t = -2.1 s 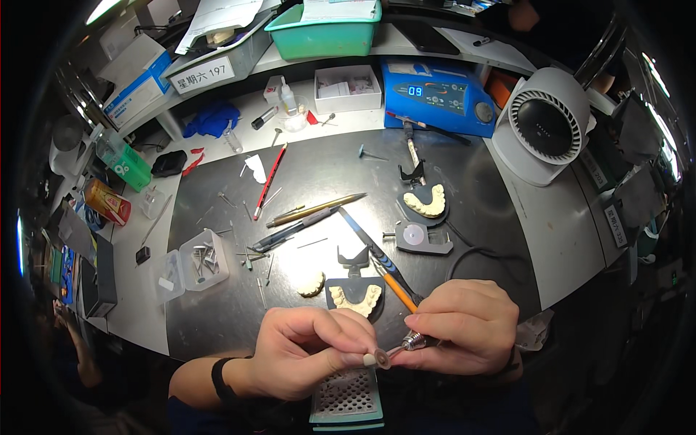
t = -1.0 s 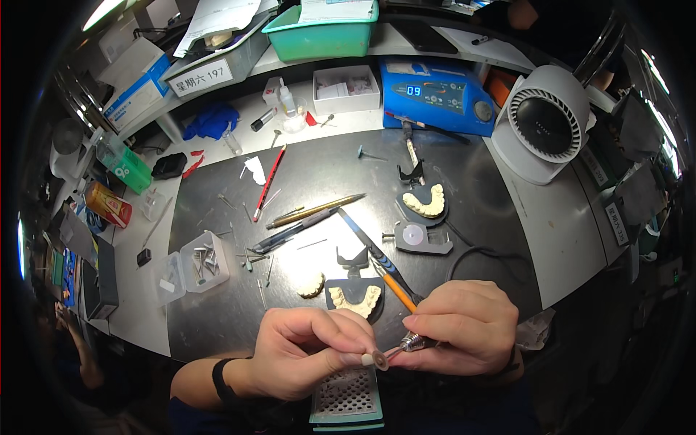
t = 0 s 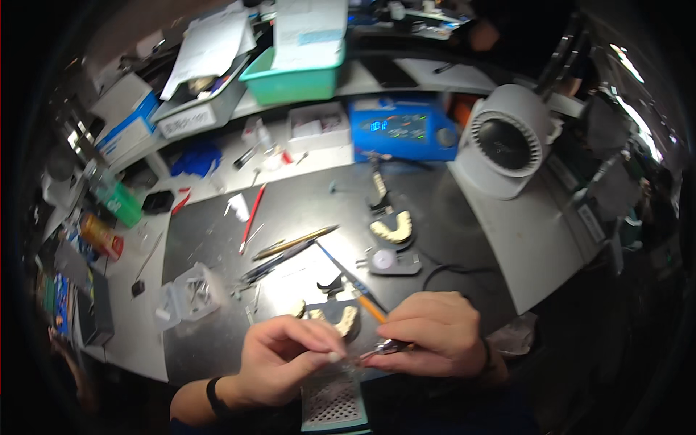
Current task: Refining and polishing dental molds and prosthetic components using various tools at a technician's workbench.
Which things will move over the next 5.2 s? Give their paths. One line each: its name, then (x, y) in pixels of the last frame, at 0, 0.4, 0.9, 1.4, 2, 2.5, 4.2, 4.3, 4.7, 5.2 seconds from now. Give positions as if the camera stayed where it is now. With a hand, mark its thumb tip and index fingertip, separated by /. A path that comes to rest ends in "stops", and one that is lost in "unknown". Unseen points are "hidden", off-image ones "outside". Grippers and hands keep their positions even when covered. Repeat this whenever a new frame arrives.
rotary handpiece with grinding disc: (389, 346) (364, 326) (358, 335) (387, 336) (389, 335) (386, 368) (404, 379) (403, 376) (402, 385) (402, 384)
plaster dental model on gray articulator base: (332, 319) (332, 319) (332, 319) (331, 328) (336, 325) (331, 355) (319, 354) (319, 354) (323, 383) (323, 381)
left hand: (325, 362)/(321, 350) (266, 317)/(274, 309) (278, 321)/(276, 314) (324, 354)/(317, 350) (329, 350)/(328, 336) (340, 379)/(338, 349) (332, 381)/(334, 299) (327, 378)/(337, 302) (358, 400)/(368, 339) (359, 397)/(368, 344)
right hand: (365, 360)/(381, 328) (344, 339)/(365, 319) (343, 348)/(365, 323) (364, 351)/(381, 323) (365, 350)/(382, 321) (369, 363)/(353, 339) (363, 378)/(363, 356) (364, 377)/(365, 356) (366, 377)/(368, 359) (366, 379)/(369, 361)

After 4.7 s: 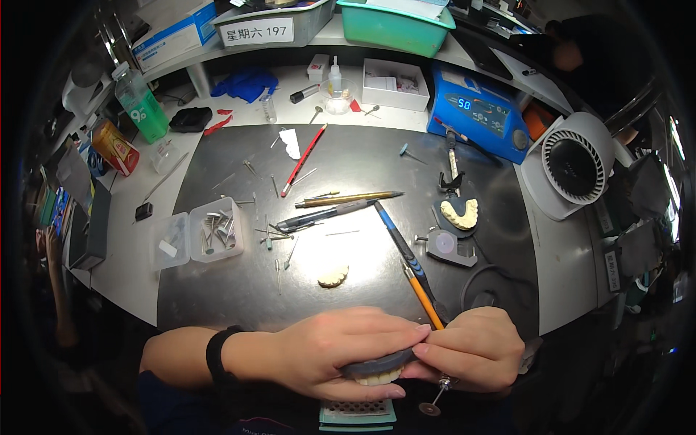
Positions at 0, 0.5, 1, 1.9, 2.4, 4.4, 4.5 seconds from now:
rotary handpiece with grinding disc: (447, 381) (448, 380) (455, 365) (452, 366) (452, 362) (443, 332) (443, 332)
plaster dental model on gray articulator base: (377, 368) (378, 367) (390, 348) (391, 339) (389, 339) (387, 346) (387, 346)
left hand: (393, 388)/(430, 325) (395, 385)/(429, 331) (377, 367)/(418, 315) (381, 378)/(399, 325) (385, 379)/(401, 328) (390, 383)/(405, 338) (390, 382)/(405, 338)
right hand: (408, 365)/(422, 347) (408, 367)/(422, 349) (412, 355)/(430, 333) (417, 358)/(426, 321) (416, 359)/(426, 322) (413, 351)/(443, 321) (414, 351)/(444, 321)

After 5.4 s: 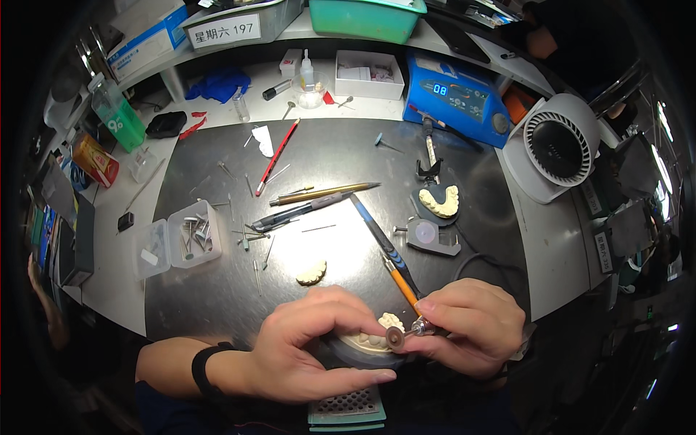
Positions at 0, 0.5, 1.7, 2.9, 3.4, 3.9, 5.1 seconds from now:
rotary handpiece with grinding disc: (424, 325) (425, 325) (438, 317) (371, 324) (373, 314) (390, 319) (396, 316)
plaster dental model on gray articulator base: (368, 343) (365, 341) (367, 338) (356, 313) (342, 282) (354, 299) (354, 299)
left hand: (381, 377)/(382, 333) (383, 376)/(382, 335) (376, 377)/(374, 332) (321, 313)/(324, 297) (320, 297)/(322, 294) (314, 307)/(326, 301) (329, 322)/(333, 308)
right hand: (397, 345)/(423, 312) (397, 345)/(424, 311) (402, 344)/(435, 301) (376, 325)/(372, 306) (373, 314)/(366, 300) (373, 326)/(375, 297) (380, 331)/(394, 305)

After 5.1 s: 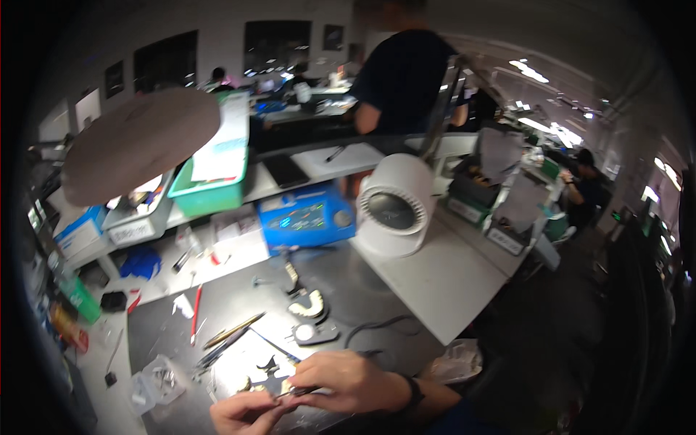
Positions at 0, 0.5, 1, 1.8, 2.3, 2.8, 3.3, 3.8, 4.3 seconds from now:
rotary handpiece with grinding disc: (303, 389) (318, 390) (323, 392) (322, 395) hidden hidden hidden (324, 388) (322, 394)
left hand: (278, 413)/(277, 403) (290, 416)/(288, 406) (295, 419)/(293, 410) (295, 419)/(292, 412) (296, 419)/(294, 412) (294, 419)/(293, 412) (294, 420)/(291, 413) (293, 419)/(292, 407) (289, 421)/(290, 413)
right hand: (300, 403)/(295, 382) (308, 404)/(309, 379) (314, 406)/(311, 382) (317, 407)/(308, 383) unknown

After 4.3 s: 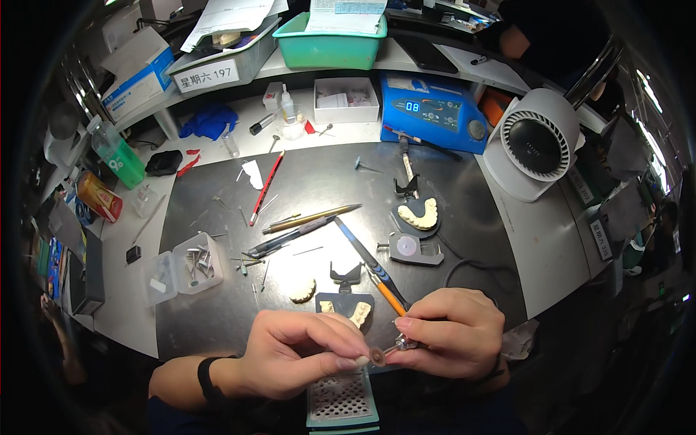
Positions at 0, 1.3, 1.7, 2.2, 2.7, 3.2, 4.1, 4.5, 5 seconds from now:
rotary handpiece with grinding disc: (406, 341) (396, 349) (387, 348) (389, 328) (392, 331) (385, 335) (401, 331) (402, 336) (399, 341)
small white dental crown: (362, 360) (361, 367) (350, 362) hidden hidden hidden (354, 339) (359, 350) (361, 358)
left hand: (349, 365)/(358, 358) (352, 368)/(354, 363) (341, 361)/(338, 357) (317, 321)/(324, 311) (331, 336)/(335, 322) (337, 340)/(336, 332) (344, 349)/(348, 332) (348, 359)/(348, 353) (356, 362)/(358, 358)
right hand: (384, 359)/(401, 324) (380, 366)/(390, 332) (376, 362)/(387, 330) (373, 345)/(388, 316) (374, 345)/(389, 317) (368, 352)/(381, 325) (381, 351)/(393, 318) (378, 351)/(399, 323) (381, 351)/(396, 325)

